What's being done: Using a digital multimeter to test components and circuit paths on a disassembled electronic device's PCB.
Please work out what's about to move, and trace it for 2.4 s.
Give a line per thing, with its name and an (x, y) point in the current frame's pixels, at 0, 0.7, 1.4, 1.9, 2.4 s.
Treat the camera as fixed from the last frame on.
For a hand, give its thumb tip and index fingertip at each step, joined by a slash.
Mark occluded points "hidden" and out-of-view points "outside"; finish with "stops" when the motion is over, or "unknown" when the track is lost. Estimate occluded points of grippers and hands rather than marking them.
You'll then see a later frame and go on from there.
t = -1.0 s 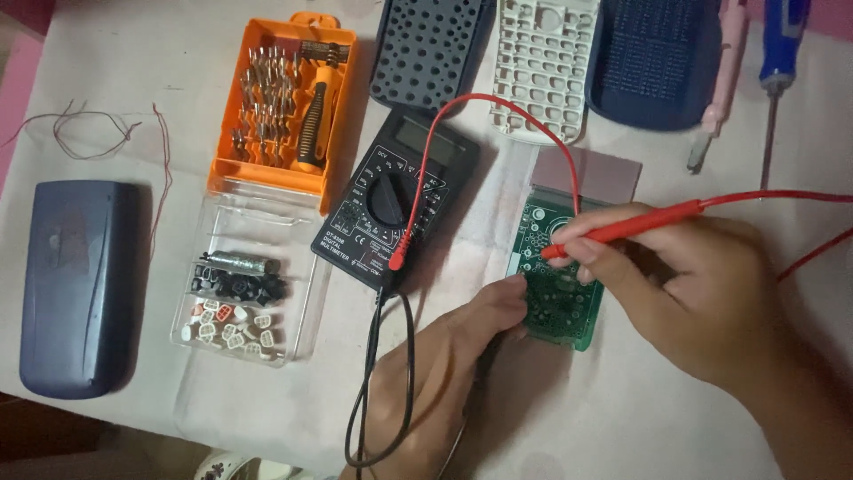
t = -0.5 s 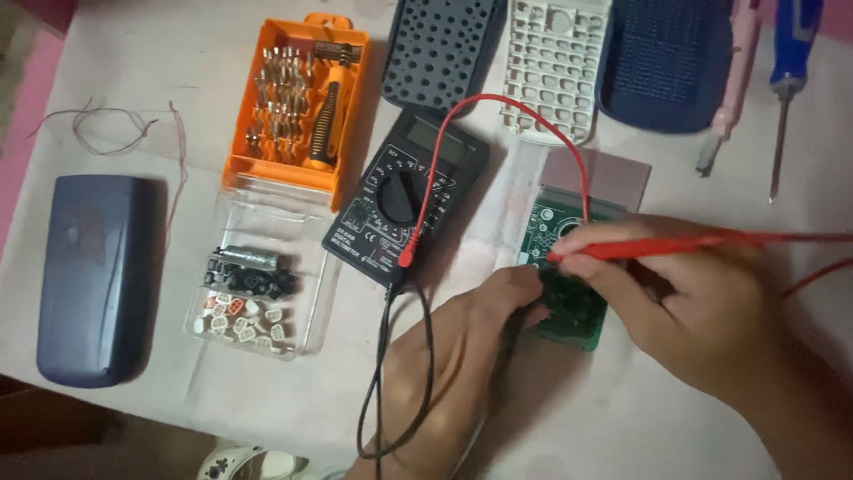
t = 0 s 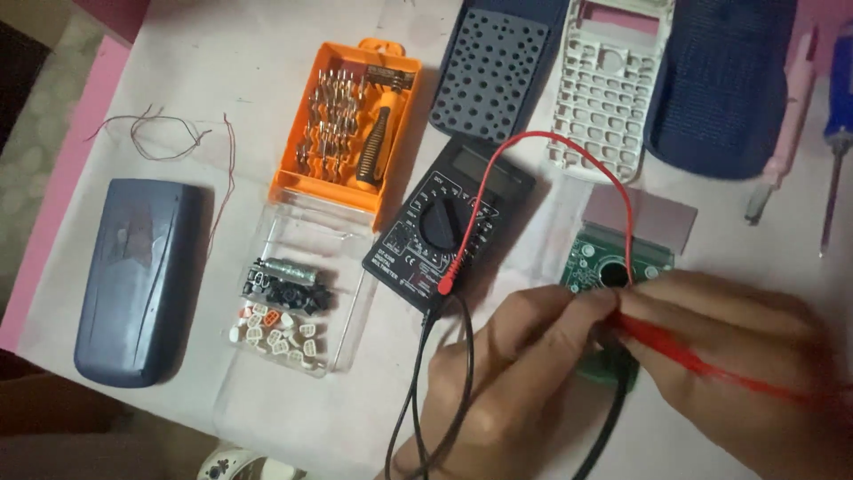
red multimeter probe: (657, 340) (674, 358) (739, 271) (723, 238) (717, 298)
black multimeter probe: (621, 380) (588, 319) (581, 393) (701, 462) (703, 460)
left hand: (592, 322)/(605, 288) (552, 311)/(587, 280) (599, 386)/(625, 352) outside unknown
right hand: (605, 323)/(617, 318) (617, 338)/(606, 316) (725, 277)/(696, 261) (713, 238)/(710, 309) (713, 241)/(704, 262)

